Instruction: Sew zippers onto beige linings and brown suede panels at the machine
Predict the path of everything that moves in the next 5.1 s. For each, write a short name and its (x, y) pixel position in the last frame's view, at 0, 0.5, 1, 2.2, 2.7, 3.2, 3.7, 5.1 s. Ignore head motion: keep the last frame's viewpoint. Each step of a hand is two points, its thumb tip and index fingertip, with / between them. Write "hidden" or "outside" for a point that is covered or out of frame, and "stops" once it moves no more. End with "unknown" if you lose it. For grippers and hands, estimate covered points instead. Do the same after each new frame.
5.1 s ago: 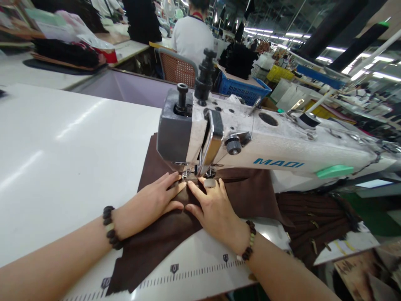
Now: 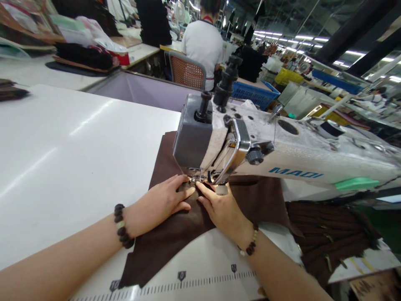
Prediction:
brown suede panel with zipper: (197, 203) (198, 202) (198, 204) (206, 245) (202, 242) (201, 237) (204, 255) (211, 289)
left hand: (194, 205)/(190, 193) (194, 200)/(191, 188) (193, 197)/(191, 188) (183, 185)/(186, 186) (190, 215)/(194, 197) (189, 212)/(194, 199) outside/(174, 296) outside
right hand: (200, 197)/(194, 184) (201, 192)/(195, 181) (200, 192)/(196, 180) (213, 229)/(205, 228) (200, 213)/(195, 193) (200, 211)/(195, 192) (207, 207)/(195, 214) outside

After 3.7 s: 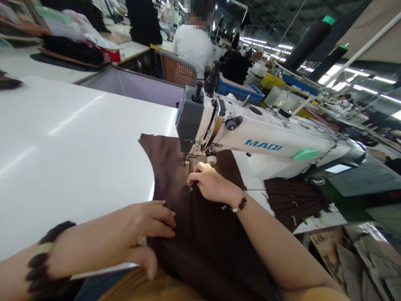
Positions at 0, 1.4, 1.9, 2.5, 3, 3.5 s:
brown suede panel with zipper: (197, 213) (203, 222) (209, 209) (198, 221) (191, 222) (192, 216)
left hand: (165, 267)/(175, 237) (185, 240)/(184, 251) (176, 267)/(181, 264) (132, 208)/(138, 212) (175, 232)/(183, 203) (181, 232)/(190, 214)
right hand: (200, 182)/(189, 188) outside/(190, 238) unknown

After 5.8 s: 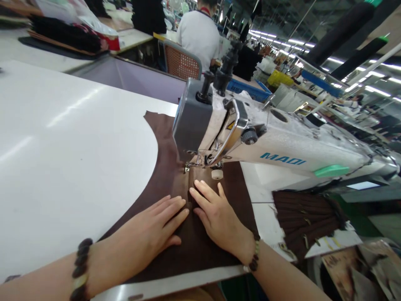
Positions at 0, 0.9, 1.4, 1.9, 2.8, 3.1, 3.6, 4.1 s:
brown suede panel with zipper: (188, 209) (188, 196) (187, 181) (186, 177) (188, 178) (194, 198) stops
left hand: (184, 235)/(189, 210) (185, 218)/(190, 200) (186, 194)/(191, 184) (186, 191)/(189, 182) (180, 188)/(187, 179) (178, 184)/(181, 179) (184, 195)/(183, 179) (182, 199)/(182, 176)
right hand: (198, 209)/(188, 192) (197, 193)/(190, 179) (198, 180)/(194, 181) (200, 177)/(193, 179) (210, 173)/(209, 175) (201, 237)/(206, 209) (210, 211)/(211, 188) (224, 183)/(223, 168)

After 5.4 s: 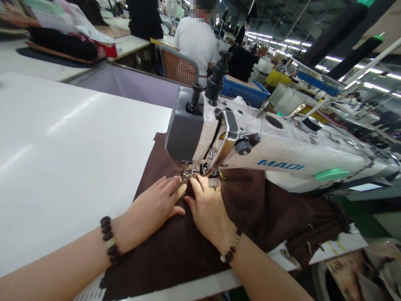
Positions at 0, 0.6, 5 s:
right hand: (186, 196)/(188, 179) (186, 197)/(189, 179) (216, 249)/(214, 261)

